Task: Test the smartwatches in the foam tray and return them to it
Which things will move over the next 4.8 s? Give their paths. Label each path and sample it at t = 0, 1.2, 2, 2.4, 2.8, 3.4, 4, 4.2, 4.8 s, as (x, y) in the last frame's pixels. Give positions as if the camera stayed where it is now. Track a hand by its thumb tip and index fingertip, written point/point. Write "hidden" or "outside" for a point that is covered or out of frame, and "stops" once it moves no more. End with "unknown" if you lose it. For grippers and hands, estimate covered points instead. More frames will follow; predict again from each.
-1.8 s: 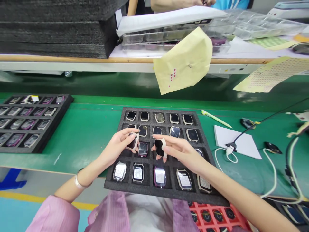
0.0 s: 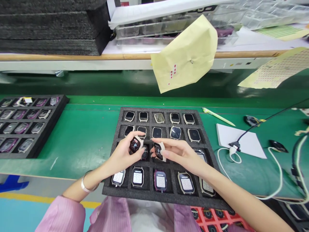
silver smartwatch: (136, 144) (138, 143) (140, 145) (138, 145) (130, 148) (122, 149) (120, 153) stops
purple smartwatch: (144, 153) (144, 153) (144, 153) (144, 153) (144, 153) (143, 153) (150, 144) (151, 141) (151, 148)
left hand: (142, 148)/(145, 137) (144, 146)/(144, 133) (142, 149)/(144, 139) (141, 147)/(141, 138) (138, 148)/(137, 141) (127, 155)/(130, 142) (135, 134)/(131, 128) (137, 134)/(133, 133) (136, 136)/(138, 129)
right hand: (161, 151)/(152, 139) (164, 147)/(153, 137) (164, 148)/(154, 135) (161, 163)/(153, 135) (155, 161)/(149, 145) (139, 155)/(140, 154) (151, 147)/(145, 128) (150, 146)/(146, 132) (154, 147)/(144, 136)

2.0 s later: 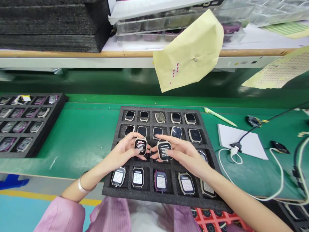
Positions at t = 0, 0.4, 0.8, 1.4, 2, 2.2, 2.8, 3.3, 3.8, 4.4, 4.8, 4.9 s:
silver smartwatch: (165, 151) (161, 153) (159, 154) (159, 155) stops
silver smartwatch: (141, 146) (138, 146) (130, 150) (122, 150) (120, 154) stops
purple smartwatch: (144, 154) (144, 154) (144, 154) (144, 154) (151, 146) (152, 142) (152, 149) (151, 146) (152, 147) (155, 145) stops
silver smartwatch: (129, 130) (129, 130) (129, 130) (129, 130) (130, 130) (132, 132) (130, 133) (132, 140) (131, 139) (129, 137) stops
left hand: (143, 150)/(144, 139) (142, 148)/(142, 139) (139, 149)/(137, 141) (127, 155)/(131, 143) (135, 134)/(131, 127) (137, 134)/(133, 133) (137, 136)/(138, 129) (139, 143)/(142, 133) (137, 142)/(141, 132) (136, 139)/(139, 130) stops
right hand: (165, 150)/(155, 136) (161, 164)/(153, 136) (156, 161)/(149, 146) (140, 156)/(140, 154) (152, 148)/(146, 128) (151, 147)/(147, 132) (155, 148)/(145, 137) (153, 147)/(145, 135) (154, 148)/(146, 136) (157, 146)/(148, 135) (158, 145)/(150, 133) (160, 145)/(152, 133)

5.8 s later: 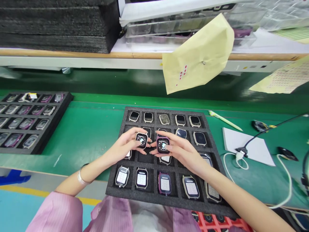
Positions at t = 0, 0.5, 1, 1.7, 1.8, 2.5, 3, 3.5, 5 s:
purple smartwatch: (163, 145) (164, 146) (161, 150) (161, 150) (161, 152) (162, 153) (163, 153) (164, 156) (163, 149)
silver smartwatch: (141, 140) (142, 142) (137, 143) (136, 143) (137, 143) (134, 142) (135, 141) (133, 140) (141, 142)
left hand: (142, 141)/(147, 132) (144, 144)/(147, 134) (141, 148)/(141, 139) (140, 148)/(140, 139) (141, 148)/(140, 139) (142, 147)/(138, 138) (141, 145)/(138, 137) (141, 144)/(135, 135) (142, 146)/(147, 133)
right hand: (164, 145)/(157, 131) (164, 146)/(157, 132) (161, 155)/(154, 140) (162, 153)/(153, 139) (162, 153)/(153, 140) (163, 154)/(154, 141) (164, 153)/(154, 141) (167, 157)/(156, 144) (161, 153)/(156, 136)

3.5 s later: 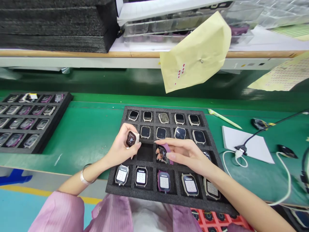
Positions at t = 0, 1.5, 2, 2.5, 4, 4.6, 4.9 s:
purple smartwatch: (163, 153) (163, 147) (150, 151) (147, 153) stops
silver smartwatch: (132, 139) (140, 140) (137, 138) (136, 138) hidden (133, 129) (133, 129)
silver smartwatch: (145, 131) (145, 131) (145, 131) (145, 131) hidden (153, 136) (154, 136)
silver smartwatch: (161, 133) (161, 133) (161, 133) hidden (184, 137) (181, 134) (179, 136)
left hand: (140, 143)/(134, 134) (141, 144)/(147, 131) (141, 138)/(143, 129) (140, 138)/(142, 129) unknown
right hand: (166, 155)/(155, 142) (160, 151)/(155, 134) (149, 159)/(144, 144) (153, 144)/(150, 133) (183, 142)/(173, 126) (184, 135)/(172, 122) (181, 137)/(170, 125)

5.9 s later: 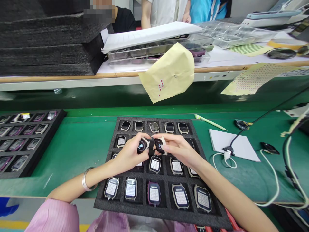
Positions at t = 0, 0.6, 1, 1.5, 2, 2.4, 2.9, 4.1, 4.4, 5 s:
silver smartwatch: (142, 146) (139, 146) (142, 142) (144, 142) (144, 143) (140, 139) (142, 144) (143, 145) stops
silver smartwatch: hidden hidden hidden hidden hidden hidden (172, 144) (162, 144) (161, 145) (162, 147)
left hand: (148, 149)/(151, 139) (145, 148)/(149, 137) (150, 148)/(148, 133) (144, 148)/(148, 134) (146, 148)/(148, 135) (145, 145)/(144, 131) (149, 148)/(149, 138) (149, 149)/(150, 140) (149, 151)/(152, 143) (150, 150)/(152, 143)
right hand: (161, 146)/(153, 137) (167, 147)/(157, 135) (163, 142)/(154, 133) (164, 142)/(158, 131) (160, 149)/(157, 133) (152, 151)/(150, 138) (166, 145)/(167, 140) (166, 144)/(156, 134) (165, 145)/(155, 135) (165, 146)/(155, 137)

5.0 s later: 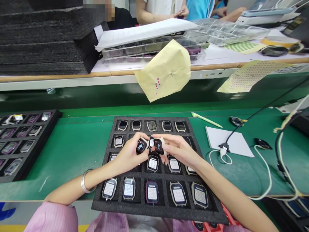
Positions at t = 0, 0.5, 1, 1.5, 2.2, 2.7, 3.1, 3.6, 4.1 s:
silver smartwatch: (141, 146) (141, 145) (140, 145) (142, 140) (145, 141) (144, 141) (144, 141) (139, 137) (136, 140)
silver smartwatch: (159, 146) (159, 145) (164, 146) (161, 140) (163, 142) (166, 144) stops
silver smartwatch: (187, 140) (187, 140) (187, 140) (187, 140) hidden hidden (185, 142) (188, 143) (191, 146)
left hand: (148, 149)/(149, 142) (147, 149)/(148, 142) (146, 148)/(147, 140) (146, 147)/(148, 133) (147, 146)/(150, 134) (147, 143)/(148, 134) (149, 140)/(149, 135) (145, 137)/(144, 132) (143, 146)/(140, 138)
right hand: (162, 145)/(152, 136) (162, 144)/(152, 136) (167, 145)/(156, 134) (164, 139)/(155, 129) (162, 141)/(156, 128) (163, 150)/(158, 137) (177, 140)/(177, 138) (181, 141)/(184, 140) (183, 146)/(184, 145)

